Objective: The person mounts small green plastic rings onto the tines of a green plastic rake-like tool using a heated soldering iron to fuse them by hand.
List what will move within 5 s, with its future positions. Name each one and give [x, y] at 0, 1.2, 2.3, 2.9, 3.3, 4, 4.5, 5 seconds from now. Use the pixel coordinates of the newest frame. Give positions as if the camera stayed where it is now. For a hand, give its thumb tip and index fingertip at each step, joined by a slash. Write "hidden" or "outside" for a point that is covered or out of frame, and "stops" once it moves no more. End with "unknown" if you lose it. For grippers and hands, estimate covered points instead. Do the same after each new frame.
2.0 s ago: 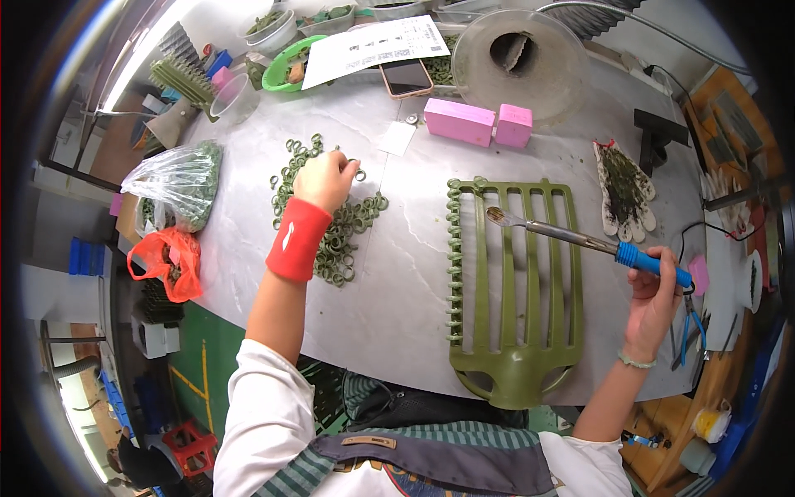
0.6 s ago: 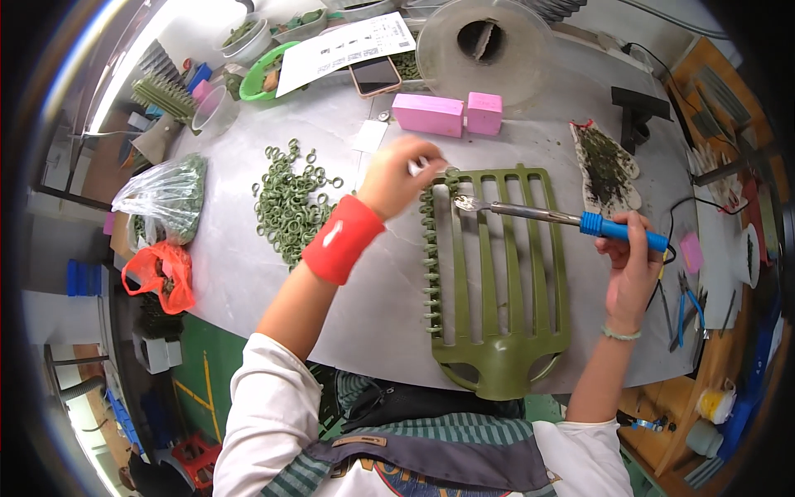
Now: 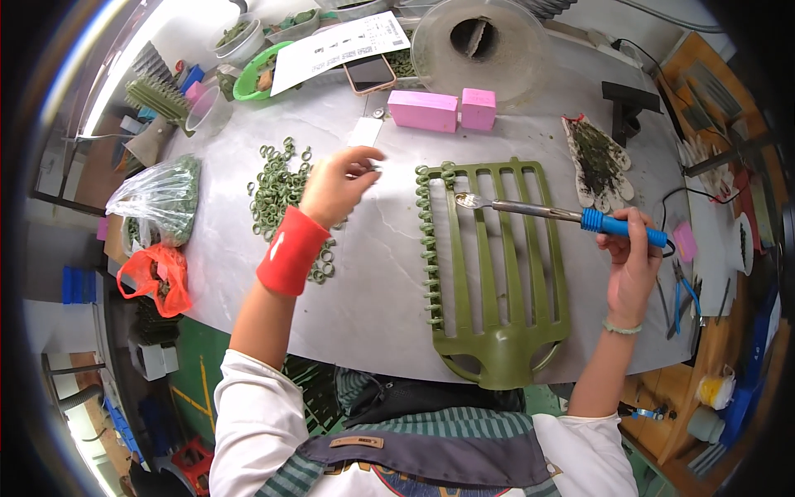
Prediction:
blue-handled soldering iron: [565, 215] [565, 225] [562, 226] [561, 226] [566, 234] [567, 236] [552, 225] [566, 240]
small green plastic ring: [374, 168] [450, 183] hidden hidden hidden hidden hidden hidden
small green plastic ring: hidden [343, 201] [443, 193] [452, 199] [449, 192] [449, 192] hidden hidden
small green plastic ring: hidden hidden hidden hidden [360, 193] [381, 197] [455, 208] [448, 203]
small green plastic ring: hidden hidden hidden hidden hidden hidden [359, 197] [392, 204]
left hand: [378, 179]/[378, 166] [341, 205]/[336, 198] [435, 200]/[441, 191] [450, 198]/[452, 190] [369, 198]/[347, 199] [379, 204]/[372, 194] [453, 207]/[456, 198] [399, 182]/[400, 170]
right hand: [636, 214]/[621, 216] [639, 217]/[623, 223] [634, 221]/[619, 222] [629, 222]/[616, 221] [640, 228]/[625, 231] [641, 231]/[625, 232] [619, 222]/[603, 222] [641, 235]/[625, 236]

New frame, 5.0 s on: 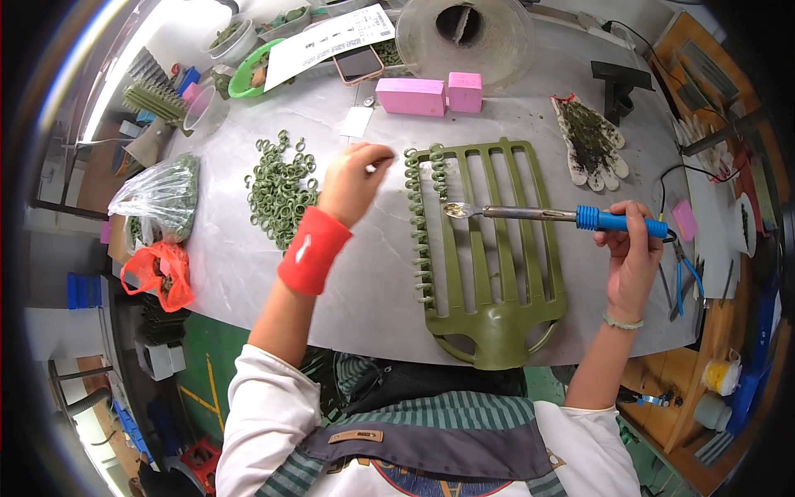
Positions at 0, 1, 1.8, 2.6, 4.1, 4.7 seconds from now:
blue-handled soldering iron: [558, 215] [541, 210] [561, 230] [567, 233] [563, 239] [565, 239]
small green plastic ring: [384, 186] [445, 198] [446, 195] [446, 195] hidden hidden
small green plastic ring: hidden hidden hidden [328, 166] [445, 205] hidden
small green plastic ring: hidden hidden hidden hidden [346, 205] [423, 211]
left hand: [391, 166]/[392, 154] [444, 199]/[445, 191] [343, 205]/[346, 192] [339, 171]/[334, 171] [344, 195]/[332, 202] [422, 225]/[428, 214]
right hand: [634, 207]/[618, 209] [611, 202]/[596, 204] [637, 216]/[622, 220] [646, 223]/[630, 227] [642, 227]/[628, 227] [642, 230]/[627, 232]

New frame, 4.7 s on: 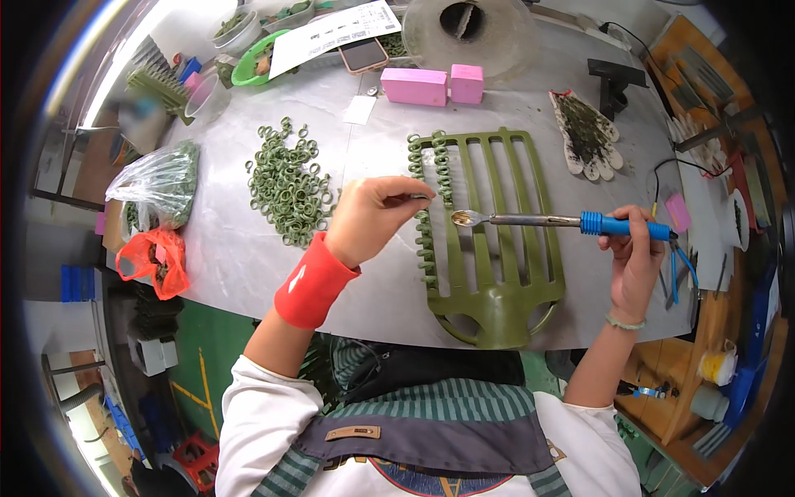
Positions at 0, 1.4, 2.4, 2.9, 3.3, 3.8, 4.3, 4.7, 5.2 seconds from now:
blue-handled soldering iron: [563, 221] [562, 230] [567, 237] [565, 242] [566, 241] [557, 232] [569, 249] stops
small green plastic ring: [424, 196] [445, 200] hidden hidden hidden hidden hidden hidden hidden
small green plastic ring: hidden [346, 187] [448, 214] [448, 214] hidden hidden hidden hidden hidden
small green plastic ring: hidden hidden hidden [352, 194] [360, 196] [456, 228] stops
left hand: [424, 206]/[430, 196] [343, 191]/[343, 185] [427, 192]/[425, 186] [348, 201]/[345, 198] [362, 203]/[359, 190] [454, 227]/[454, 221] [377, 185]/[379, 172] [342, 199]/[352, 183] [345, 193]/[340, 185]
right hand: [637, 212]/[622, 214] [641, 217]/[625, 220] [642, 221]/[628, 225] [644, 224]/[627, 231] [644, 226]/[629, 228] [626, 218]/[610, 221] [647, 231]/[632, 237] [648, 231]/[633, 237] [653, 233]/[638, 239]

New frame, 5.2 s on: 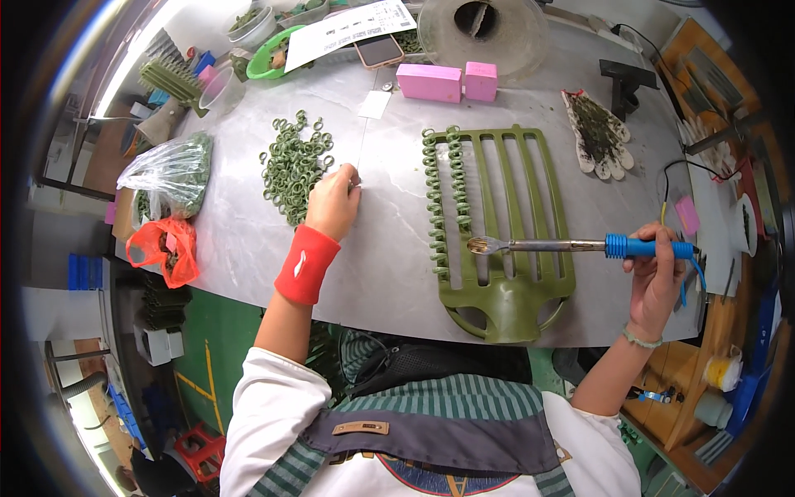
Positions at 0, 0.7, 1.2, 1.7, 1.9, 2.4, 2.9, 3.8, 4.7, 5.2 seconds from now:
blue-handled soldering iron: [584, 246] [567, 236] [579, 252] [581, 253] [582, 254] [583, 256] [569, 247] [588, 263] [572, 256] [583, 273]
small green plastic ring: [354, 184] [467, 235] [464, 231] [464, 231] [464, 231] [464, 231] hidden hidden hidden hidden
small green plastic ring: hidden hidden hidden [357, 188] [357, 195] [392, 194] [470, 245] [462, 244] hidden hidden
small green plastic ring: hidden hidden hidden [409, 170] [409, 170] [409, 170] [409, 170] [390, 181] [469, 258] [466, 254]
left hand: [359, 186]/[355, 178] [464, 234]/[471, 224] [378, 176]/[374, 174] [361, 190]/[353, 182] [359, 197]/[353, 187] [393, 207]/[394, 194] [467, 247]/[472, 238] [392, 187]/[383, 182] [464, 258]/[469, 251] [337, 216]/[329, 217]
right hand: [663, 231]/[648, 237] [639, 223]/[622, 226] [655, 233]/[641, 238] [659, 237]/[645, 243] [661, 240]/[646, 243] [660, 242]/[646, 245] [641, 231]/[624, 235] [664, 245]/[649, 249] [644, 237]/[630, 240] [662, 247]/[647, 253]

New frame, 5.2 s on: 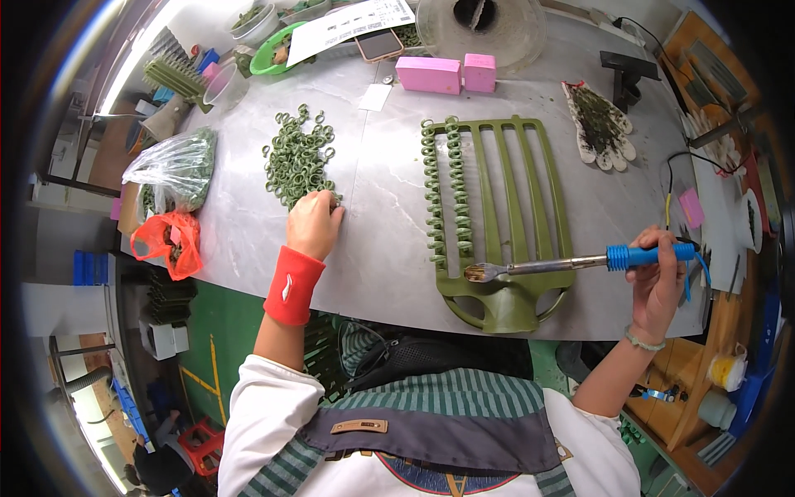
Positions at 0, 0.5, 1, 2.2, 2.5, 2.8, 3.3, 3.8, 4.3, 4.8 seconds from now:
blue-handled soldering iron: [584, 262] [590, 261] [584, 256] [619, 252] [617, 250] [620, 248] [619, 244] [618, 244] [617, 240] [609, 209]
small green plastic ring: [337, 203] [344, 197] [468, 254] [457, 259] stops
left hand: [338, 206]/[329, 208] [349, 199]/[342, 198] [456, 257]/[465, 247] [439, 326]/[450, 304] [423, 276]/[417, 239] [420, 257]/[420, 233] [416, 201]/[420, 191] [410, 148]/[422, 150] [351, 175]/[341, 181] [344, 186]/[336, 183]
right hand: [664, 236]/[649, 242] [672, 240]/[655, 244] [663, 236]/[647, 239] [701, 250]/[681, 252] [700, 250]/[681, 251] [701, 249]/[682, 251] [701, 246]/[682, 246] [700, 245]/[681, 247] [698, 241]/[679, 241] [687, 216]/[671, 217]

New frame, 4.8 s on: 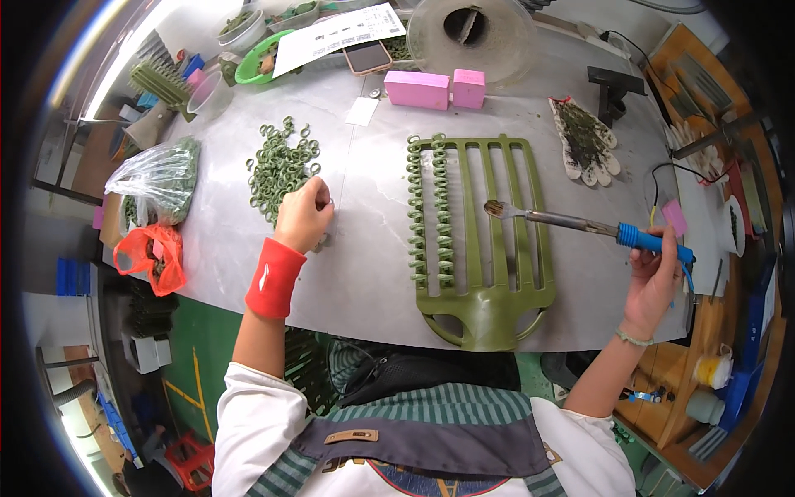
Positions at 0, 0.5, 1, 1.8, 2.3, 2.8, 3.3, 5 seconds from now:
blue-handled soldering iron: [595, 227] [558, 167] [559, 170] [578, 189] [570, 180] [549, 165] [565, 185] [566, 183]
small green plastic ring: [328, 203] [459, 134] [461, 144] stops
small green plastic ring: hidden hidden hidden [305, 124] [426, 137] [466, 153] stops
left hand: [330, 204]/[322, 200] [458, 138]/[461, 132] [458, 143]/[460, 135] [307, 130]/[308, 125] [419, 137]/[429, 127] [463, 148]/[468, 140] [358, 129]/[354, 124] [466, 157]/[470, 150]
right hand: [672, 233]/[656, 233] [622, 169]/[608, 170] [622, 167]/[608, 169] [652, 187]/[637, 192] [640, 178]/[627, 182] [609, 162]/[597, 166] [636, 180]/[621, 185] [628, 179]/[616, 181]

